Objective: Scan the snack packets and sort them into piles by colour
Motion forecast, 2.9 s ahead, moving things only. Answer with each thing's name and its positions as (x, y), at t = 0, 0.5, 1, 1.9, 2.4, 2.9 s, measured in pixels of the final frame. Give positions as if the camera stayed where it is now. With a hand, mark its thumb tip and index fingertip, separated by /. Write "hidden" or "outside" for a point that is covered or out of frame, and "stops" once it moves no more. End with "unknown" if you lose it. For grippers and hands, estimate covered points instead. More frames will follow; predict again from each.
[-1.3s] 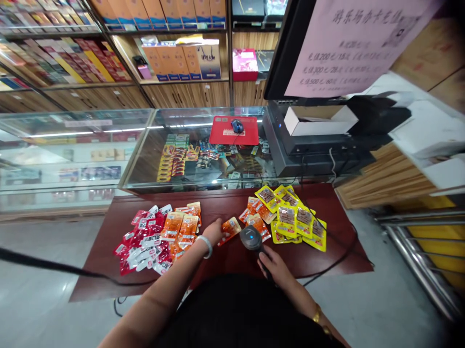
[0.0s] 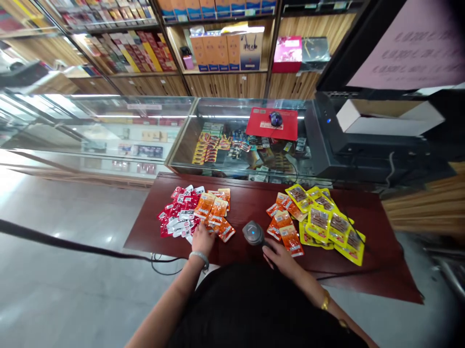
handheld barcode scanner: (255, 235) (257, 235) (264, 224) (268, 232) stops
orange snack packet: (217, 212) (218, 210) (245, 216) (287, 213) stops
orange snack packet: hidden hidden (220, 218) (223, 222) (223, 226) (243, 226)
left hand: (216, 229)/(208, 225) (218, 219)/(210, 218) (240, 223)/(237, 222) (229, 225)/(220, 221) (227, 236)/(222, 243) (244, 237)/(241, 236)
right hand: (262, 247)/(258, 242) (264, 247)/(261, 241) (272, 237)/(266, 236) (277, 244)/(270, 240) (270, 247)/(264, 241) (275, 246)/(267, 239)

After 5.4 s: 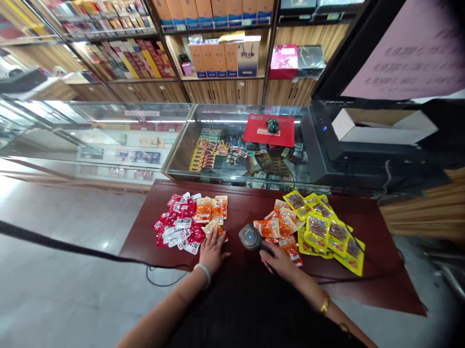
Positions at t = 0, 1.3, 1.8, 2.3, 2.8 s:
orange snack packet: (213, 229) (242, 225) (244, 212) hidden hidden
orange snack packet: (217, 209) (217, 209) (217, 209) (217, 207) (236, 221)
orange snack packet: (222, 205) (222, 205) (222, 205) (222, 205) (246, 218)
left hand: (227, 252)/(224, 232) (236, 237)/(234, 235) (239, 231)/(237, 230) (237, 225)/(231, 211) (239, 239)/(238, 222)
right hand: (259, 251)/(254, 245) (258, 253)/(254, 245) (265, 243)/(259, 237) (262, 246)/(257, 240) (260, 249)/(257, 243)

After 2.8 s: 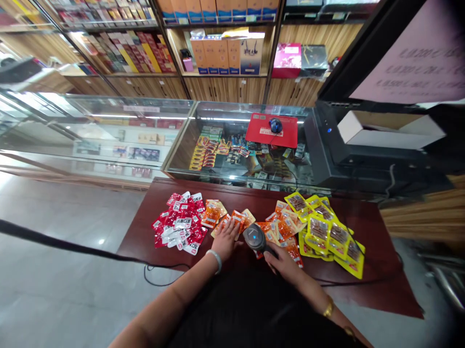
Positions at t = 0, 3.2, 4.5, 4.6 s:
orange snack packet: (247, 218) (242, 222) (259, 203) (259, 203)
orange snack packet: (220, 227) (234, 251) (234, 230) (233, 225)
left hand: (239, 240)/(238, 223) (240, 228)/(235, 222) (228, 231)/(228, 234) (228, 227)/(228, 230)

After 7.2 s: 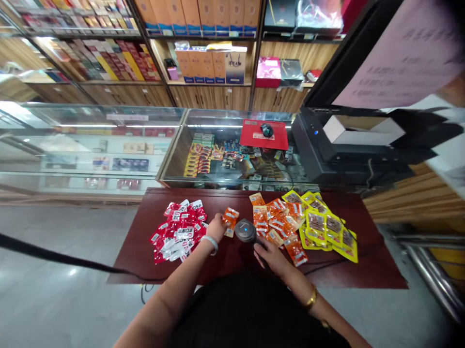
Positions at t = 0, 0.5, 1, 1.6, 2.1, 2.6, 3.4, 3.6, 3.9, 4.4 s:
handheld barcode scanner: (246, 233) (256, 237) (279, 225) (247, 229) (214, 236) (216, 222) (222, 221) (219, 225) (222, 224) (225, 224)
orange snack packet: (230, 220) (238, 217) (263, 210) hidden hidden hidden hidden hidden hidden hidden
red and white snack packet: hidden hidden hidden hidden (180, 235) (205, 222) (237, 205) stops
red and white snack packet: hidden hidden hidden hidden hidden hidden (198, 219) (195, 220) (197, 218) (215, 216)
left hand: (228, 223)/(224, 218) (232, 216)/(233, 214) (264, 216)/(258, 206) (240, 223)/(237, 211) (187, 230)/(176, 228) unknown
right hand: (254, 244)/(249, 242) (265, 250)/(260, 251) (288, 235)/(283, 239) (256, 240)/(252, 243) (221, 245)/(219, 244) (224, 231)/(221, 231) (229, 229)/(227, 231) (225, 232)/(223, 235) (228, 233)/(225, 236) (231, 232)/(228, 234)

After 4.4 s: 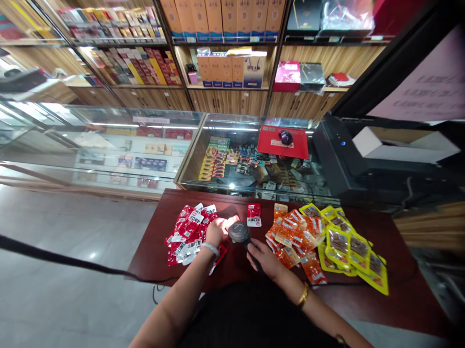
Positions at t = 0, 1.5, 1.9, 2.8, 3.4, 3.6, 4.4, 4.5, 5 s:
handheld barcode scanner: (240, 235) (243, 238) (241, 240) (241, 241) (246, 241) (247, 240) (245, 240) (245, 239) (249, 239)
red and white snack packet: (230, 224) (245, 217) (245, 217) (245, 217) hidden hidden hidden hidden hidden
red and white snack packet: hidden (222, 226) (226, 222) (248, 210) stops
red and white snack packet: hidden hidden hidden (221, 242) (233, 239) (235, 239) (258, 230) stops
red and white snack packet: hidden (215, 263) (215, 263) (215, 263) (215, 263) (215, 263) (214, 269) (217, 262) (232, 229)
left hand: (225, 221)/(227, 224) (216, 212)/(215, 218) (222, 209)/(221, 215) (218, 229)/(215, 230) (234, 237)/(229, 224) (234, 237)/(228, 223) (218, 251)/(219, 245) (220, 247)/(220, 245) (235, 232)/(229, 227)
right hand: (248, 245)/(243, 245) (250, 249)/(246, 248) (250, 251)/(245, 251) (248, 252)/(244, 250) (254, 252)/(249, 250) (254, 251)/(249, 250) (252, 251)/(250, 254) (253, 251)/(250, 254) (257, 251)/(253, 252)

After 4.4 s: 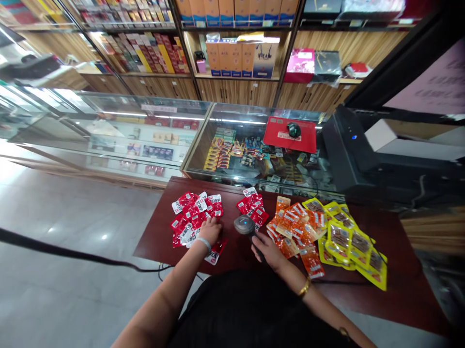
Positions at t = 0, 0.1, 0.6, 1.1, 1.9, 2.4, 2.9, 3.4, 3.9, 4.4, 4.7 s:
handheld barcode scanner: (246, 227) (246, 227) (250, 226) (249, 228) (246, 228) (245, 230) (245, 231) (238, 235) (242, 232) stops
red and white snack packet: (215, 251) (218, 246) (234, 217) (239, 214) (257, 214) (257, 214) (257, 214) hidden hidden hidden hidden
red and white snack packet: (215, 205) (215, 205) (215, 205) (215, 205) (227, 211) (234, 213) hidden hidden hidden hidden hidden
red and white snack packet: hidden hidden hidden hidden hidden hidden (226, 209) (254, 211) stops
red and white snack packet: hidden hidden hidden hidden hidden hidden hidden (185, 234) (221, 229) (261, 226) (261, 226)
left hand: (219, 237)/(220, 232) (221, 233)/(222, 231) (237, 220)/(231, 215) (242, 223)/(239, 212) (230, 221)/(225, 214) (228, 218)/(226, 217) (225, 214)/(222, 214) (211, 229)/(199, 226) (227, 231)/(222, 226) (230, 224)/(229, 216) (220, 224)/(215, 217)
right hand: (253, 237)/(250, 241) (253, 237)/(250, 241) (257, 238)/(253, 239) (255, 239)/(252, 240) (253, 239)/(250, 239) (252, 241)/(249, 242) (252, 242)/(249, 244) (244, 245)/(241, 244) (248, 242)/(245, 241) (250, 244)/(248, 245) (252, 245)/(249, 246)

